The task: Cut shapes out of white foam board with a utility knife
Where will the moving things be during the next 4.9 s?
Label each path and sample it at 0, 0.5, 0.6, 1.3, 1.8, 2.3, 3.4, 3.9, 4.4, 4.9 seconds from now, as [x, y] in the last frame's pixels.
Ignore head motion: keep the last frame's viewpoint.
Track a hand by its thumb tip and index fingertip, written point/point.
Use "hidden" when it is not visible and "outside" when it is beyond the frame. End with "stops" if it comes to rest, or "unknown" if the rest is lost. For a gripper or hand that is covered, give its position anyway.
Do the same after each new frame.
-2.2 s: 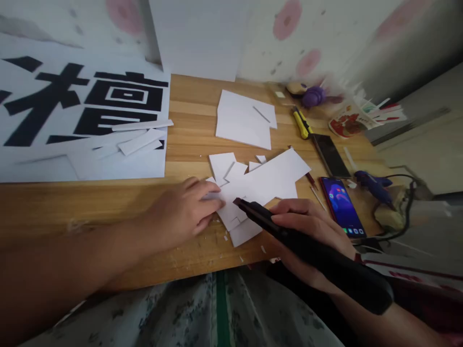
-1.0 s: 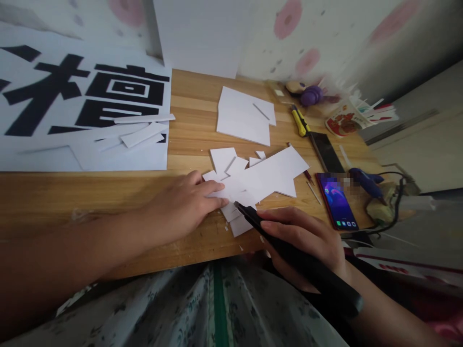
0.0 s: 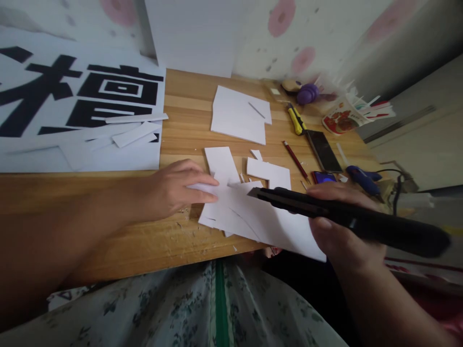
black utility knife: [344, 216] [287, 217] [285, 216] [285, 211] [285, 212] [285, 226] [379, 303] [321, 255] [293, 168] [281, 158]
long cross-shaped white foam board piece: [259, 217] [254, 229] [256, 233] [256, 233] [256, 233] [256, 233] [261, 230] [322, 201] [300, 87] [201, 64]
small curved white foam offcut: hidden hidden hidden hidden hidden hidden hidden hidden [261, 160] [249, 157]
left hand: [192, 187]/[216, 200] [203, 214]/[213, 207] [204, 215]/[212, 207] [202, 214]/[216, 211] [201, 213]/[217, 212] [201, 212]/[215, 212] [203, 212]/[216, 207] [210, 211]/[217, 173] [201, 179]/[177, 132] [196, 162]/[193, 151]
right hand: [306, 217]/[301, 196] [259, 218]/[250, 206] [258, 216]/[249, 205] [261, 213]/[250, 202] [260, 214]/[249, 205] [260, 227]/[252, 215] [320, 285]/[314, 271] [289, 262]/[284, 252] [265, 149]/[273, 168] [260, 138]/[267, 150]

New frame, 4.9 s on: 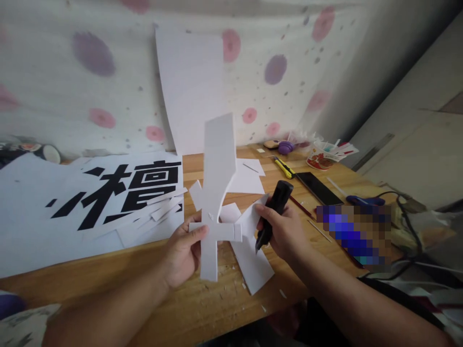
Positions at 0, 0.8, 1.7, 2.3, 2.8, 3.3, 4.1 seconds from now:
black utility knife: [273, 212] [260, 233] [280, 232] [256, 229] [260, 235] [254, 223] [237, 245]
long cross-shaped white foam board piece: [216, 193] [217, 192] [214, 189] [240, 207] [235, 198] [218, 192] [215, 198]
small curved white foam offcut: [250, 216] [249, 207] stops
left hand: [216, 228]/[211, 216] [218, 231]/[212, 216] [216, 231]/[204, 210] [222, 241]/[205, 222] [220, 237]/[190, 200] [220, 236]/[214, 257] [211, 240]/[194, 279]
right hand: [254, 202]/[262, 207] [238, 237]/[243, 235] [262, 234]/[255, 219] [250, 244]/[254, 224] [240, 232]/[245, 228] [233, 226]/[238, 225] [231, 234]/[235, 243]

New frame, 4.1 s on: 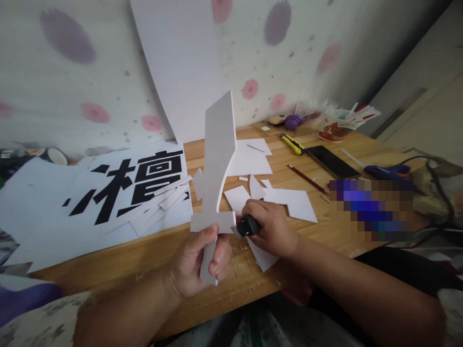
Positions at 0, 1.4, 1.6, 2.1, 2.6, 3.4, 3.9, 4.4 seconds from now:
black utility knife: [247, 227] [261, 215] [253, 227] [249, 233] [250, 235] stops
long cross-shaped white foam board piece: [216, 178] [212, 169] [214, 172] [214, 175] [216, 176] [217, 175] [218, 172] [220, 172]
left hand: [219, 224]/[207, 262] [221, 223]/[216, 254] [223, 224]/[215, 255] [222, 225]/[217, 258] [222, 226]/[214, 264] [222, 228]/[212, 269] [223, 231]/[210, 275] [224, 233]/[210, 277]
right hand: [240, 217]/[246, 225] [251, 212]/[258, 218] [245, 216]/[252, 225] [241, 218]/[245, 228] [243, 221]/[246, 231] [246, 221]/[247, 232] stops

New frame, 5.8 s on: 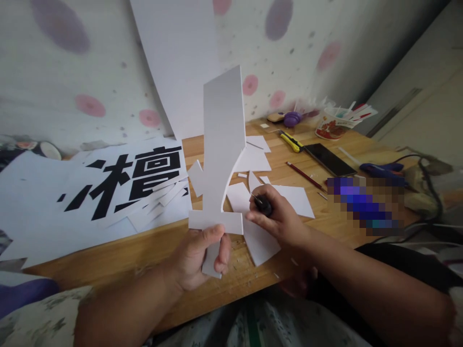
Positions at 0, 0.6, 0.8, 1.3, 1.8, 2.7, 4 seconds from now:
black utility knife: [263, 204] [256, 226] [255, 227] [252, 243] [253, 233] [254, 229] [260, 224]
long cross-shaped white foam board piece: [221, 166] [229, 171] [231, 170] [234, 169] [233, 168] [231, 167] [213, 162]
left hand: [224, 223]/[216, 262] [224, 229]/[208, 271] [223, 231]/[210, 275] [223, 233]/[209, 277] [223, 232]/[208, 274] [221, 229]/[205, 272] [225, 220]/[227, 253]
right hand: [244, 213]/[255, 207] [254, 238]/[256, 239] [253, 240]/[257, 243] [250, 265]/[249, 257] [250, 248]/[257, 248] [251, 245]/[254, 243] [233, 229]/[244, 228]

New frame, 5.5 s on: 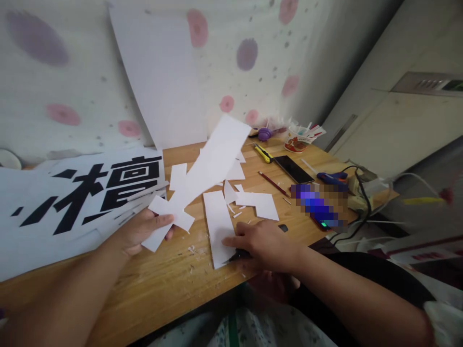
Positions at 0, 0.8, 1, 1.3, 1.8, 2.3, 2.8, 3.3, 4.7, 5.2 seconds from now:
black utility knife: [253, 246] [294, 206] [305, 202] [297, 216] [320, 216] [285, 229] [293, 220] [269, 229] [248, 247] [246, 255]
long cross-shaped white foam board piece: [200, 178] [204, 223] [203, 230] [201, 240] [213, 234] [209, 237] [208, 243] [209, 226] stops
rectangular white foam board scrap: [219, 228] [219, 247] stops
left hand: [182, 217]/[177, 220] [177, 229]/[176, 230] unknown
right hand: [237, 271]/[224, 245] [286, 209]/[279, 204] [286, 201]/[283, 192] [280, 209]/[279, 173] [286, 170]/[261, 191] [261, 236]/[250, 220] [243, 226]/[249, 217] [228, 224]/[231, 217] [219, 231]/[214, 220] [222, 235]/[214, 222]

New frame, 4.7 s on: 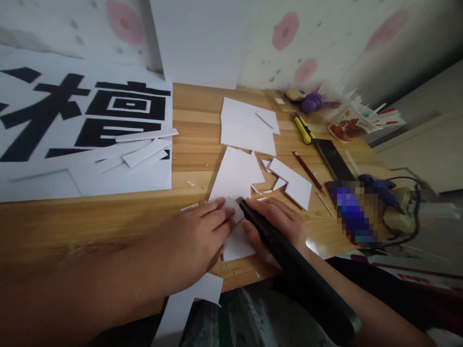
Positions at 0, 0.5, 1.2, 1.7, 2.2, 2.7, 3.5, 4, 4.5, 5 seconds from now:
black utility knife: [293, 263] [285, 270] [295, 277] [299, 285] [301, 293] [308, 303] [295, 261] [290, 263] [295, 279] [303, 296]
right hand: [244, 221]/[241, 204] [245, 225]/[240, 208] [249, 230]/[242, 215] [253, 238]/[246, 222] [256, 243]/[249, 227] [262, 251]/[256, 235] [248, 222]/[250, 207] [246, 222]/[244, 209] [251, 234]/[245, 219] [257, 245]/[251, 231]

